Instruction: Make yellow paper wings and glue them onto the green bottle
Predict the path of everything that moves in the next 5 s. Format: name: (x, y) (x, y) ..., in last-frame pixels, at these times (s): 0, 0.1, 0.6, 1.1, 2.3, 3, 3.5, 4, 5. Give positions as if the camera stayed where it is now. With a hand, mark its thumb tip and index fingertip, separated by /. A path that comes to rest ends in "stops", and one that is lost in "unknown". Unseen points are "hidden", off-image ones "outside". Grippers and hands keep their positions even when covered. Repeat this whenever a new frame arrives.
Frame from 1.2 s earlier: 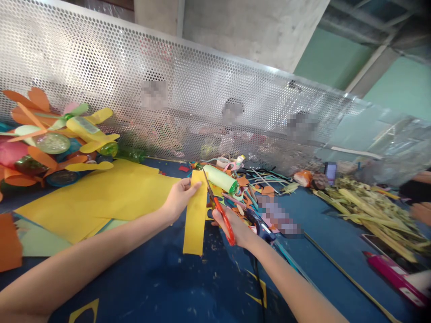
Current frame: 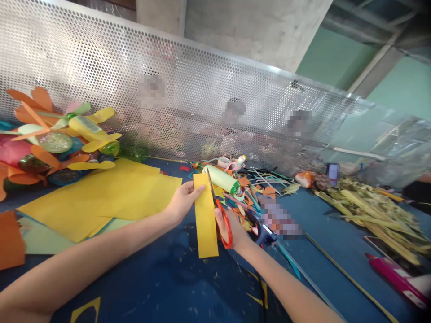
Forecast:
yellow paper strip: (205, 215) (205, 215) (207, 217) (197, 212) (180, 203) (178, 202) (173, 199) (199, 190) (189, 177)
left hand: (206, 186)/(207, 186) (206, 186)/(207, 186) (207, 187)/(208, 187) (204, 181)/(205, 183) (203, 182)/(203, 188) (203, 182)/(204, 187) (199, 184)/(200, 187) (215, 206)/(207, 217) (203, 183)/(208, 188)

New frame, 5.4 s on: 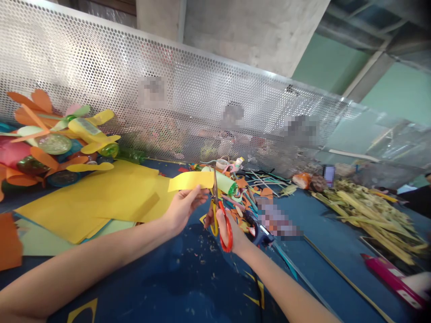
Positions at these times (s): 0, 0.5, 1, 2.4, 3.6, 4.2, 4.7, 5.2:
yellow paper strip: (191, 180) (189, 180) (190, 176) (188, 170) (191, 172) (191, 172) (200, 188) (193, 192)
red-handled scissors: (218, 208) (219, 207) hidden (216, 210) (217, 209) (217, 208) (225, 199) (232, 196)
left hand: (203, 187)/(207, 191) (202, 187)/(207, 191) (198, 182)/(201, 186) (196, 178)/(197, 175) (200, 183)/(201, 180) (200, 182)/(199, 177) (209, 202)/(211, 198) (174, 164)/(203, 174)

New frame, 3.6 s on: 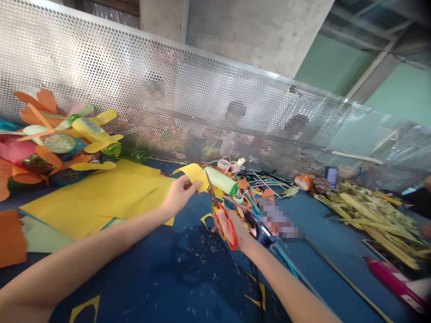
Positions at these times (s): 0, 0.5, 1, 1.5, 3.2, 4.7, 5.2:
yellow paper strip: (193, 172) (193, 172) (202, 188) (195, 192) (204, 209) (206, 212) (209, 214)
red-handled scissors: (218, 209) (218, 208) (226, 200) (234, 197) (219, 207) hidden hidden
left hand: (202, 183)/(203, 180) (202, 183)/(201, 177) (210, 202)/(213, 198) (176, 164)/(205, 174) (207, 188)/(210, 190) (209, 190)/(211, 191) (209, 192)/(213, 194)
right hand: (216, 209)/(218, 225) (213, 211)/(220, 225) (210, 210)/(219, 209) (220, 206)/(224, 203) (215, 209)/(214, 220) unknown

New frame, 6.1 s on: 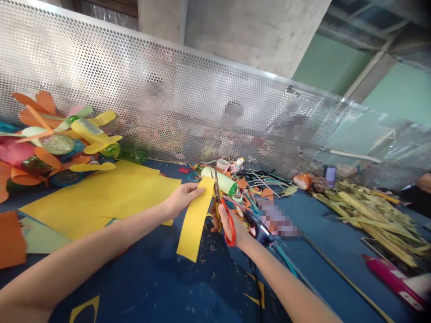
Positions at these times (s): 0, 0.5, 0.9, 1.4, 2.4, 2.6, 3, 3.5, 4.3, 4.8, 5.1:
yellow paper strip: (195, 219) (197, 216) (198, 216) (200, 216) (207, 216) (202, 213) (188, 205) (175, 198) (170, 192) stops
left hand: (207, 189)/(210, 192) (207, 188)/(208, 190) (207, 187)/(208, 188) (207, 187)/(209, 189) (208, 189)/(211, 190) (206, 187)/(210, 188) (201, 182)/(203, 186) (196, 177)/(197, 180) (191, 179)/(191, 181) (193, 182)/(194, 186) (194, 182)/(194, 186)
right hand: (217, 204)/(213, 217) (216, 206)/(212, 217) (214, 207)/(217, 224) (213, 208)/(216, 225) (215, 207)/(211, 220) (215, 206)/(218, 222) (215, 206)/(221, 221) (214, 207)/(222, 221) (211, 211)/(222, 225) (211, 212)/(218, 228) (211, 212)/(219, 228)

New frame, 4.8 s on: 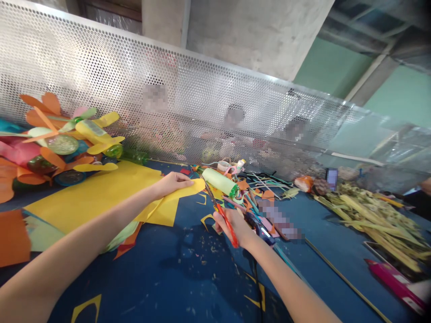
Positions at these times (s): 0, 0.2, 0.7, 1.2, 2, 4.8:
yellow paper strip: (173, 196) (173, 196) (172, 196) (192, 209) (197, 207) (201, 217)
red-handled scissors: (218, 209) (218, 209) (218, 209) (229, 201) (228, 203) hidden
left hand: (195, 183)/(195, 187) (195, 183)/(195, 187) (194, 185)/(193, 189) (199, 188)/(199, 185) (201, 187)/(201, 183) (210, 191)/(211, 196)
right hand: (212, 213)/(218, 230) (212, 213)/(220, 229) (212, 213)/(225, 224) (222, 200)/(220, 214) (225, 201)/(216, 208) unknown

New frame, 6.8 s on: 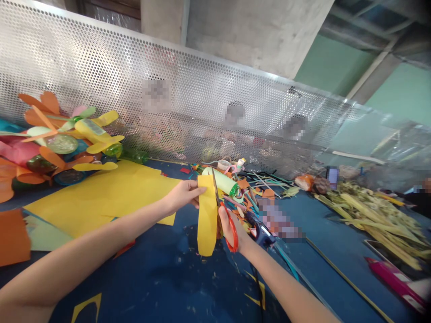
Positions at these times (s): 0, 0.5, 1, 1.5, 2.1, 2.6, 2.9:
yellow paper strip: (207, 215) (208, 217) (205, 214) (197, 211) (185, 201) (199, 184) (194, 178)
left hand: (210, 189)/(208, 197) (210, 189)/(208, 197) (209, 188)/(206, 196) (207, 184)/(202, 194) (201, 181)/(202, 185) (213, 199)/(206, 209) (213, 198)/(208, 194)

